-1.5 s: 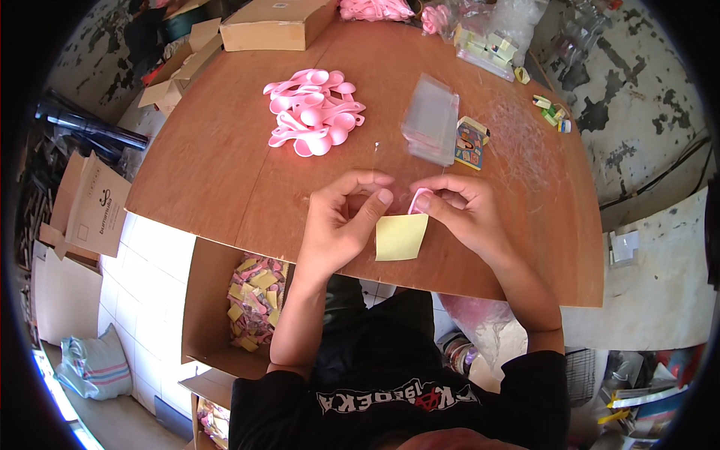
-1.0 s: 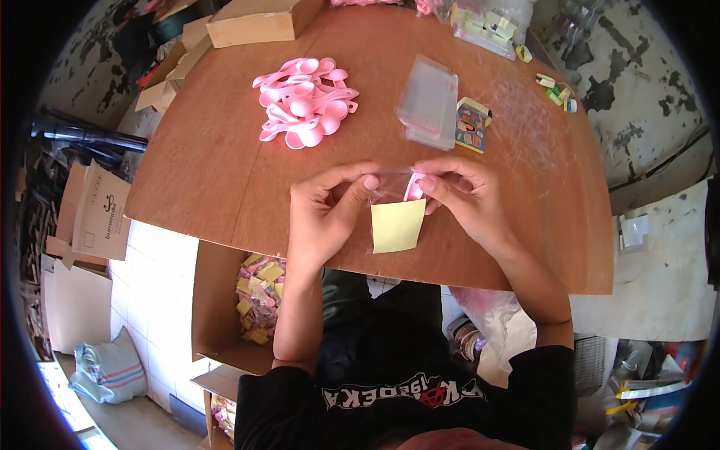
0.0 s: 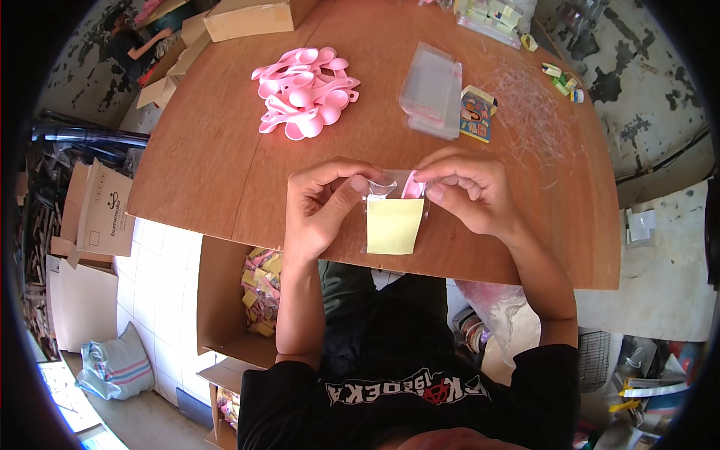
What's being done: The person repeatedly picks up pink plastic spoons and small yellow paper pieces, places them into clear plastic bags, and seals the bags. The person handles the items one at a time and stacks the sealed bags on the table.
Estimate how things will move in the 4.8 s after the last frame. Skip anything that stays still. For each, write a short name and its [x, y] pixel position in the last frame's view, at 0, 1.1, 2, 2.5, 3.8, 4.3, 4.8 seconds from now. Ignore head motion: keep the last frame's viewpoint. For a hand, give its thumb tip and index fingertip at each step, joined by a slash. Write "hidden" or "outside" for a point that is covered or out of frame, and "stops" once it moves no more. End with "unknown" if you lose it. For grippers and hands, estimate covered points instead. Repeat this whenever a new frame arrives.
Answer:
clear plastic bag: hidden hidden hidden [365, 202] [368, 218] [356, 221] [320, 201]
yellow paper card with printed front: [476, 117] [476, 117] hidden hidden [394, 175] [358, 231] [318, 227]
left hand: [363, 183]/[377, 172] [261, 293]/[259, 274] [375, 262]/[385, 236] [364, 198]/[361, 186] [378, 202]/[377, 194] [376, 214]/[367, 185] [334, 213]/[316, 186]
right hand: [428, 190]/[418, 180] [427, 141]/[430, 115] [434, 110]/[436, 94] [447, 151]/[441, 133] [420, 150]/[422, 142] [383, 222]/[369, 208] [327, 110]/[311, 100]

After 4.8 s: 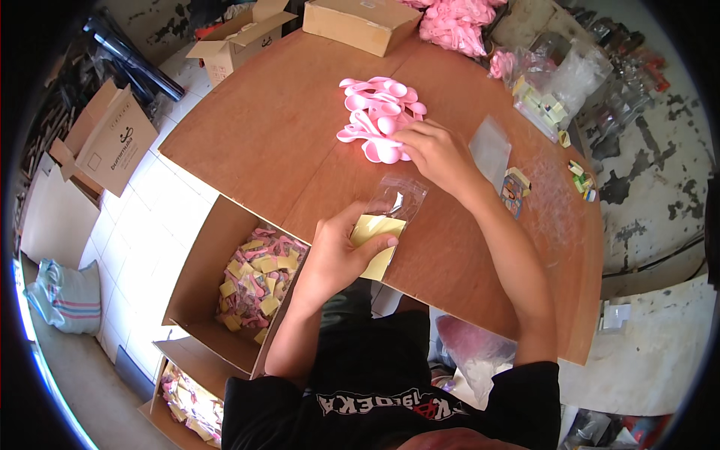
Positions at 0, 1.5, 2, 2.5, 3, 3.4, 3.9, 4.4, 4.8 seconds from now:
clear plastic bag: [385, 223] [439, 224] [433, 228] [437, 244] [440, 250] [449, 249] [453, 240] [511, 237] [470, 234]
yellow paper card with printed front: [375, 244] [420, 245] [421, 261] [417, 280] [422, 285] [426, 291] [441, 270] [494, 246] [460, 259]
pink plastic spoon: hidden [486, 205] [456, 224] [446, 248] [439, 255] [447, 256] [459, 241] [515, 240] [479, 237]
left hand: [394, 237]/[385, 209] [446, 243]/[441, 197] [450, 246]/[444, 199] [451, 260]/[450, 200] [437, 267]/[450, 225] [448, 275]/[454, 210] [470, 259]/[456, 178] [484, 278]/[477, 180] [471, 251]/[472, 217]
right hand: [408, 146]/[398, 132] [517, 181]/[523, 170] [485, 194]/[488, 186] [463, 209]/[467, 197] [476, 215]/[482, 213] [584, 210]/[584, 203] [545, 222]/[546, 197] [536, 224]/[535, 215] [502, 233]/[496, 215]

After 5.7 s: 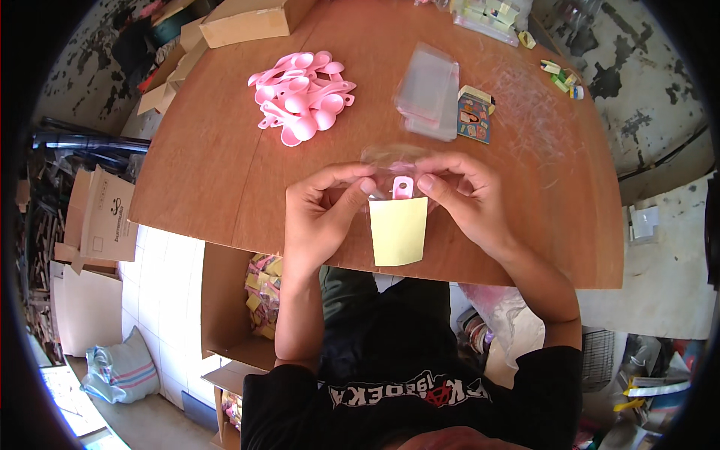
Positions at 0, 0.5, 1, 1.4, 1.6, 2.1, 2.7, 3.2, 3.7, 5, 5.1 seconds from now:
clear plastic bag: [398, 207] [395, 218] [392, 218] [385, 217] [378, 210] [375, 208] hidden hidden hidden hidden hidden
yellow paper card with printed front: [398, 231] [394, 230] [392, 230] [384, 229] [379, 221] [379, 220] hidden hidden hidden hidden hidden
pink plastic spoon: [403, 191] [399, 192] [397, 192] [389, 190] [381, 182] [378, 180] hidden hidden hidden hidden hidden
left hand: [369, 185]/[371, 170] [361, 189]/[370, 175] [363, 195]/[370, 182] [357, 193]/[362, 177] [351, 187]/[352, 171] [361, 208]/[348, 162] [373, 353]/[377, 324] [464, 405]/[464, 419] [402, 304]/[398, 282] [392, 246]/[371, 258] [395, 241]/[372, 254]
right hand: [425, 179]/[413, 170] [428, 184]/[412, 183] [421, 199]/[410, 190] [414, 201]/[405, 183] [412, 196]/[412, 167] [398, 203]/[393, 184] [404, 202]/[397, 184] [444, 114]/[440, 107] [460, 104]/[457, 104] [548, 94]/[552, 86] [530, 115]/[533, 104]

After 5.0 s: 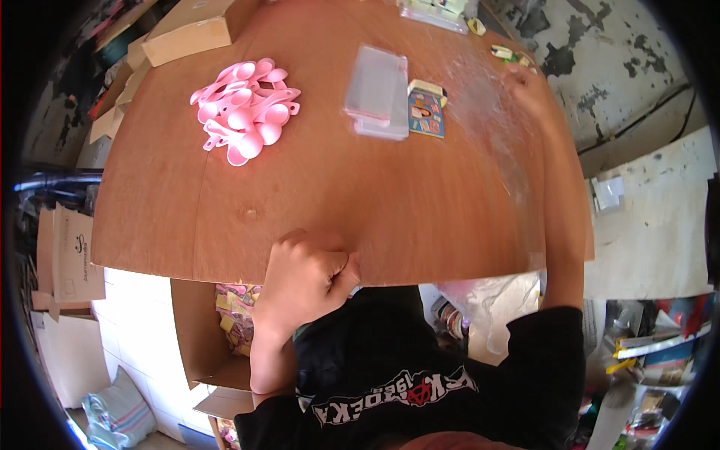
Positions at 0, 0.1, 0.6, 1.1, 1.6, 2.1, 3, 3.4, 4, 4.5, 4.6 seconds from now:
clear plastic bag: hidden hidden hidden hidden hidden hidden [357, 255] [321, 230] [328, 234] [296, 228] [307, 227]
clear plastic bag: hidden hidden hidden hidden [346, 131] [346, 131] [346, 131] [352, 128] [363, 82] [377, 92] [377, 92]
left hand: [356, 258]/[335, 274] [357, 253]/[336, 269] [353, 256]/[354, 245] [351, 264]/[366, 235] [349, 273]/[355, 247] [351, 276]/[357, 249] [342, 251]/[335, 246] [312, 250]/[304, 247] [322, 254]/[311, 251] [308, 247]/[298, 233] [316, 245]/[306, 228]
right hand: [504, 78]/[508, 71] [487, 102]/[489, 90] [479, 111]/[481, 109] [380, 113]/[385, 104] [490, 166]/[493, 149] [528, 178]/[533, 161] [384, 238]/[377, 221] [376, 113]/[363, 88] [370, 93]/[372, 81] [433, 104]/[427, 100] [440, 114]/[433, 111]

